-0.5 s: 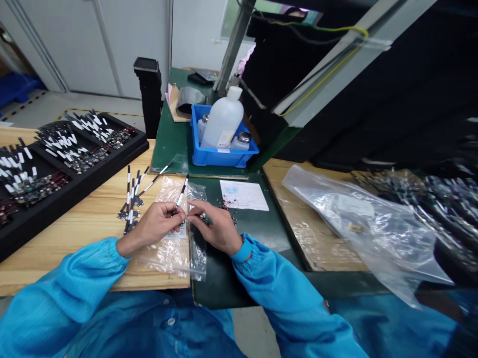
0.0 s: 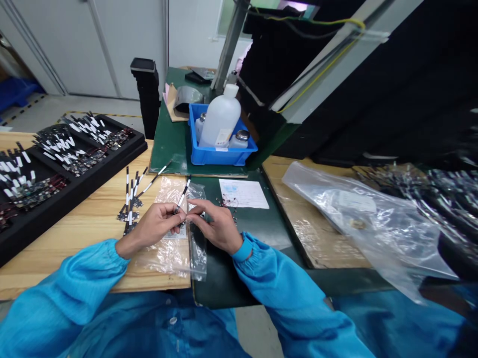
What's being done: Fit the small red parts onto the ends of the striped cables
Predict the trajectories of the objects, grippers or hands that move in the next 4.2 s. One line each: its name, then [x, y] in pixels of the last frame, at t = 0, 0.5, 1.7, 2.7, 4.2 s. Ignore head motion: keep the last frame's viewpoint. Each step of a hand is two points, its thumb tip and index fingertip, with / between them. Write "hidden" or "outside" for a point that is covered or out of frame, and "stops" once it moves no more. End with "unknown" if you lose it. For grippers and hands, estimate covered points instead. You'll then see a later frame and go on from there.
left hand: [187, 215]/[183, 222] [188, 213]/[184, 221] [187, 214]/[183, 220] [185, 212]/[184, 207] [187, 214]/[182, 211]
right hand: [191, 216]/[187, 202] [189, 218]/[185, 211] [190, 217]/[187, 218] [194, 213]/[191, 217] [194, 213]/[191, 216]

